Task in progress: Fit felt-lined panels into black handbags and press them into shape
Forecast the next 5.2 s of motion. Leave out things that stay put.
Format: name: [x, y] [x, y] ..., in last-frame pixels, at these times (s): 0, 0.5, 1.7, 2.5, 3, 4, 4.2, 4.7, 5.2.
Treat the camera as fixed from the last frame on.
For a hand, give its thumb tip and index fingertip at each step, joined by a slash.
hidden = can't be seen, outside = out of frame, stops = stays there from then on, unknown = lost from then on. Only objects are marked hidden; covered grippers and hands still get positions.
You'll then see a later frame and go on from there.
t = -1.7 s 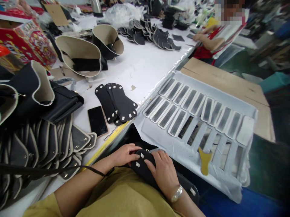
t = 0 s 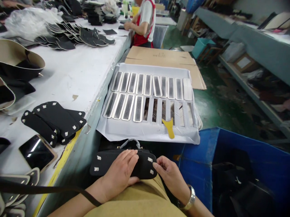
left hand: [138, 178]/[140, 160] [132, 179]/[137, 158] [127, 177]/[133, 151] [127, 182]/[132, 155] [127, 178]/[132, 161] [136, 176]/[140, 165] [141, 177]/[145, 165] [142, 176]/[150, 165] [142, 180]/[150, 169]
right hand: [154, 163]/[158, 170] [153, 162]/[159, 169] [151, 165]/[160, 174] [151, 166]/[159, 175] [152, 164]/[160, 173] [153, 164]/[160, 173] [153, 165]/[160, 173] [157, 166]/[162, 176] [157, 171]/[162, 178]

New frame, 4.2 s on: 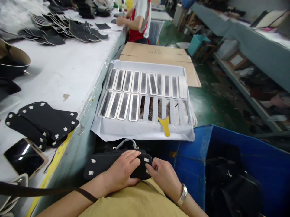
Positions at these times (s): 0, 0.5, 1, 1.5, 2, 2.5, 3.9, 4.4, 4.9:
black handbag with studded oval base panel: [118, 165] [118, 167] [119, 171] [118, 171] [119, 169] [118, 168] [115, 167] [111, 169] [108, 167]
left hand: [137, 177]/[140, 166] [137, 177]/[145, 165] [137, 180]/[145, 169] [137, 180]/[147, 170] [138, 180]/[147, 168] [121, 185]/[129, 164] [104, 179]/[113, 161] [100, 182]/[109, 161] [100, 185]/[107, 152]
right hand: [148, 165]/[155, 172] [152, 166]/[157, 175] [152, 171]/[157, 177] [149, 169]/[153, 165] [150, 164]/[152, 163] [142, 177]/[145, 157] [126, 179]/[124, 160] [123, 178]/[124, 158] [106, 176]/[115, 156]

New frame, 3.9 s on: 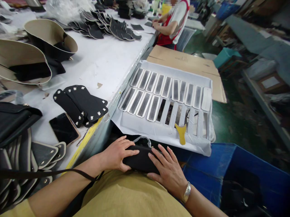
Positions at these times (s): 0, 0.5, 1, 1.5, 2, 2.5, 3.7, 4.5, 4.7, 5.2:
black handbag with studded oval base panel: [140, 159] [137, 160] [134, 157] [132, 156] [135, 157] [133, 159] [129, 160] [136, 162] [143, 164] [144, 163]
left hand: [129, 167]/[139, 153] [125, 168]/[136, 152] [127, 171]/[135, 143] [123, 165]/[128, 142] [124, 155]/[127, 145] [123, 148]/[127, 146] [112, 146]/[114, 143] [112, 154]/[114, 142] [125, 160]/[127, 145] [158, 164]/[157, 154]
right hand: [150, 173]/[149, 155] [148, 171]/[150, 153] [131, 164]/[139, 149] [129, 158]/[136, 150] [128, 150]/[134, 148] [123, 159]/[131, 148] [122, 164]/[118, 157] [154, 184]/[147, 172] [162, 181]/[158, 167] [172, 168]/[169, 159]

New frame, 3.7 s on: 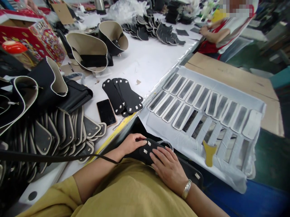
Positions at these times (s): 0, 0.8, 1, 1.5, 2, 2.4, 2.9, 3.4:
black handbag with studded oval base panel: [161, 162] [168, 166] [177, 171] [175, 171] [174, 173] [167, 165] [167, 167] [169, 168]
left hand: [146, 142]/[147, 140] [146, 149]/[147, 138] [160, 160]/[164, 147] [190, 178]/[188, 166] [184, 168]/[178, 163] [155, 158]/[155, 137] [155, 154]/[150, 136] [150, 165]/[153, 136]
right hand: [154, 163]/[150, 154] [185, 196]/[179, 180] [196, 198]/[193, 180] [207, 189]/[202, 177] [211, 185]/[201, 180] [179, 178]/[181, 159] [168, 159]/[168, 148] [191, 182]/[185, 176]

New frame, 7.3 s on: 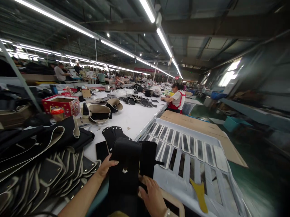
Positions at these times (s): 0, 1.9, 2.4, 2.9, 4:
black handbag with studded oval base panel: [127, 172] [123, 201] [120, 201] [124, 200] [124, 208]
left hand: [118, 162]/[121, 154] [116, 185]/[123, 177] [118, 183]/[123, 178] [126, 188]/[123, 183] unknown
right hand: [143, 188]/[143, 179] [135, 181]/[131, 172] [132, 182]/[129, 175] [130, 190]/[131, 197] [132, 196]/[128, 193]

